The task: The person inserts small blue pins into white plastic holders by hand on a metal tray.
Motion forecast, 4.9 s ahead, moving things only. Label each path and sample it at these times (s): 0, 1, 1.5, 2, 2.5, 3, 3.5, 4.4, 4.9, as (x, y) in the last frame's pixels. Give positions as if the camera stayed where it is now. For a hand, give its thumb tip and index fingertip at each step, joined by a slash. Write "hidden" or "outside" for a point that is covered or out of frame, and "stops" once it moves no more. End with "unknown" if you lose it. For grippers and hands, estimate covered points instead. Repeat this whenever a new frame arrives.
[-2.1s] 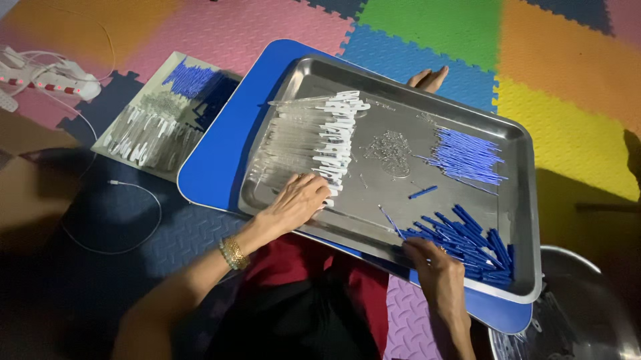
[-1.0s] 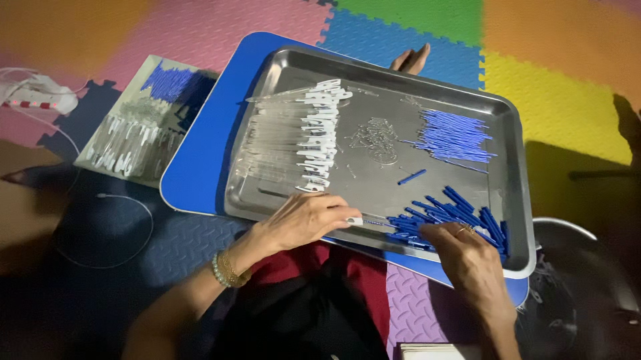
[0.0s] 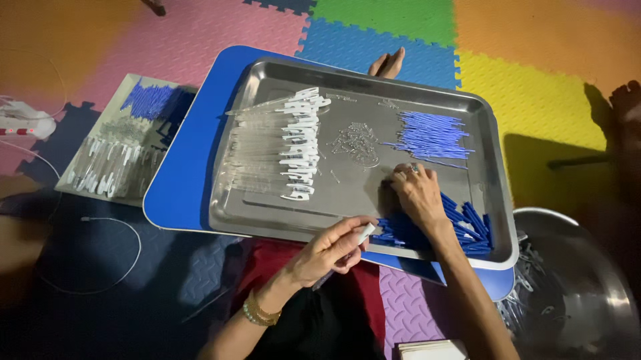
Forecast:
clear pen barrel with white clip: (345, 254) (355, 236) (366, 243) (369, 251) (382, 249) (387, 243) (393, 247) hidden hidden
dark blue plastic pin: (396, 194) (408, 236) (414, 243) (412, 241) (420, 241) hidden hidden hidden hidden
left hand: (357, 235)/(374, 218) (379, 237)/(383, 213) (389, 250)/(396, 232) (388, 261)/(402, 243) (391, 260)/(395, 255) (398, 252)/(406, 234) (398, 254)/(406, 242) (325, 227)/(327, 211) (301, 209)/(310, 197)
right hand: (394, 184)/(393, 178) (408, 243)/(410, 233) (437, 233)/(434, 223) (422, 239)/(424, 228) (423, 237)/(424, 232) (424, 245)/(421, 236) (430, 246)/(421, 229) (546, 249)/(541, 247) (448, 170)/(446, 159)

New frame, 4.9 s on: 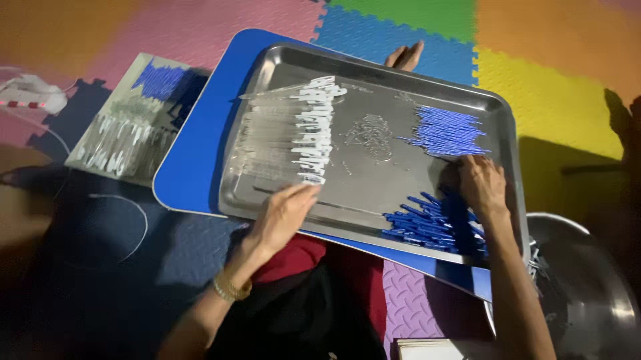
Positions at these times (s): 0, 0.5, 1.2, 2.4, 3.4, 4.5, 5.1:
thin blue ink refill: (451, 160) (427, 172) (379, 196) (374, 208) (367, 216) hidden hidden
clear pen barrel with white clip: hidden hidden hidden (284, 187) (314, 207) (375, 228) (369, 257)
left hand: (313, 200)/(322, 188) (319, 202)/(327, 190) (354, 181)/(357, 181) (298, 191)/(308, 186) (327, 214)/(336, 208) (374, 222)/(386, 189) (384, 232)/(398, 212)
right hand: (462, 168)/(461, 158) (445, 190)/(438, 186) (401, 212)/(397, 205) (394, 220)/(388, 216) (388, 229)/(381, 222) unknown

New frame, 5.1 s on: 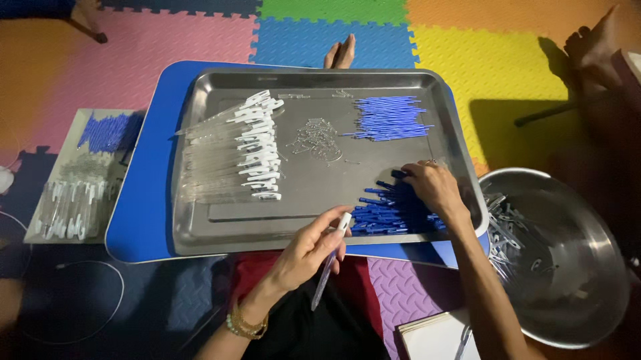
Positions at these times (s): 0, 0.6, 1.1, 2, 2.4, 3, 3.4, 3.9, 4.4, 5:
clear pen barrel with white clip: (330, 260) (334, 245) (331, 248) (341, 246) (348, 242) (358, 234) (362, 241) (361, 235) (361, 238) (352, 236)
dark blue plastic pin: (403, 175) (374, 214) (369, 232) (373, 231) (384, 226) (386, 226) (393, 230) (393, 228) (393, 226) (392, 221)
left hand: (338, 233)/(349, 209) (341, 232)/(356, 213) (341, 243)/(360, 227) (350, 249)/(367, 233) (358, 243)/(372, 239) (368, 236)/(378, 221) (365, 252)/(379, 228) (365, 243)/(375, 222) (366, 246)/(373, 224) (358, 244)/(369, 220)
right hand: (406, 179)/(405, 170) (384, 218)/(374, 212) (375, 239)/(374, 229) (379, 231)/(389, 217) (381, 233)/(391, 217) (389, 234)/(384, 225) (394, 229)/(391, 229) (393, 231)/(387, 221) (398, 221)/(390, 220) (406, 212)/(404, 214)

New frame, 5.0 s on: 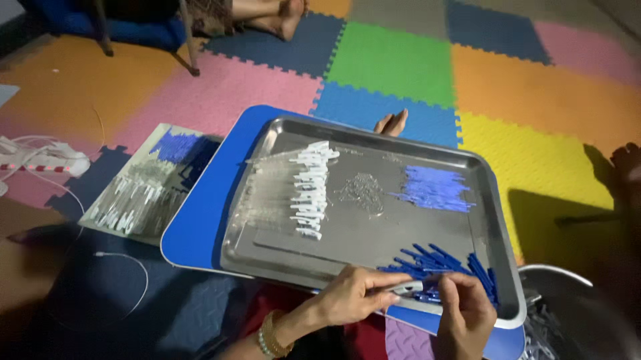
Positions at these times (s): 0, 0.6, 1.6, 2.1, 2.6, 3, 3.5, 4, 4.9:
clear pen barrel with white clip: (392, 290) (389, 294) (392, 296) (379, 284) (380, 286) (380, 289) (380, 289) (375, 287) (367, 286)
dark blue plastic pin: (431, 285) (428, 291) (422, 293) (463, 287) (448, 285) (443, 282) (439, 287) (413, 289) (407, 286)
left hand: (396, 299)/(410, 278) (401, 303)/(420, 284) (396, 307)/(414, 288) (390, 295)/(409, 278) (393, 295)/(413, 279) (392, 297)/(413, 281) (395, 298)/(412, 281) (403, 295)/(401, 283) (394, 298)/(396, 284)
right hand: (447, 279)/(443, 281) (443, 288)/(444, 284) (424, 297)/(419, 292) (483, 286)/(476, 287) (467, 280)/(461, 281) (460, 277)/(458, 278) (458, 281)/(457, 282) (439, 290)/(440, 284) (428, 291)/(428, 276)

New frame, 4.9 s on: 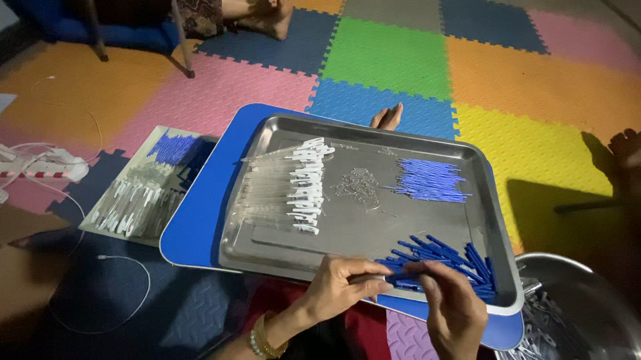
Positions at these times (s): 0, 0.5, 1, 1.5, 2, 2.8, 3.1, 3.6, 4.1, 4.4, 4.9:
clear pen barrel with white clip: (364, 278) (363, 280) (368, 284) (371, 283) (374, 279) (376, 282) (376, 280) (380, 285) (381, 284) (376, 281) (375, 278)
dark blue plastic pin: (403, 276) (398, 277) (401, 283) (401, 282) (401, 277) (413, 281) hidden hidden hidden (417, 279) (410, 275)
left hand: (390, 288)/(392, 275) (391, 290)/(390, 276) (393, 295)/(396, 278) (391, 295)/(390, 278) (394, 288)/(396, 273) (397, 294)/(403, 274) (394, 289)/(396, 273) (400, 297)/(406, 282) (400, 295)/(398, 282) (394, 294)/(397, 278) (392, 288)/(399, 270)
right hand: (423, 280)/(423, 265) (407, 286)/(418, 275) (411, 285)/(425, 284) (405, 285)/(417, 281) (405, 288)/(402, 276) (427, 279)/(430, 276) (410, 286)/(408, 277) (414, 286)/(407, 279) (409, 286)/(403, 280) (437, 279)/(424, 279) (425, 276)/(417, 273)

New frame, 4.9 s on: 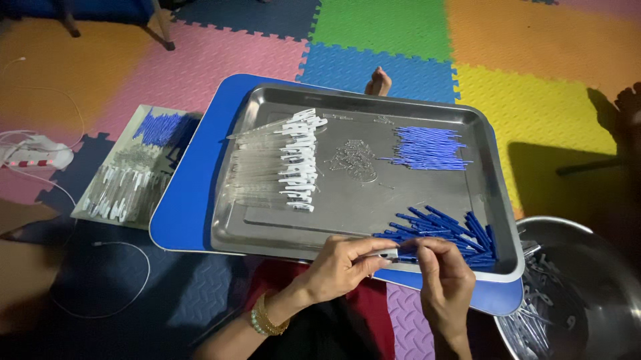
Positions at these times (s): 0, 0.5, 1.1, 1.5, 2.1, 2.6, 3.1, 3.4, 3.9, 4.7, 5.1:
dark blue plastic pin: (409, 250) (450, 243) (430, 246) (445, 246) (429, 249) (429, 252) (416, 255) (410, 255) stops
right hand: (424, 250)/(416, 247) (463, 242)/(454, 234) (442, 245)/(433, 236) (459, 246)/(452, 240) (444, 248)/(437, 242) (444, 251)/(439, 245) (433, 255)/(428, 247) (430, 256)/(424, 248) (428, 259)/(421, 249) (426, 261)/(422, 253) (429, 260)/(428, 253)

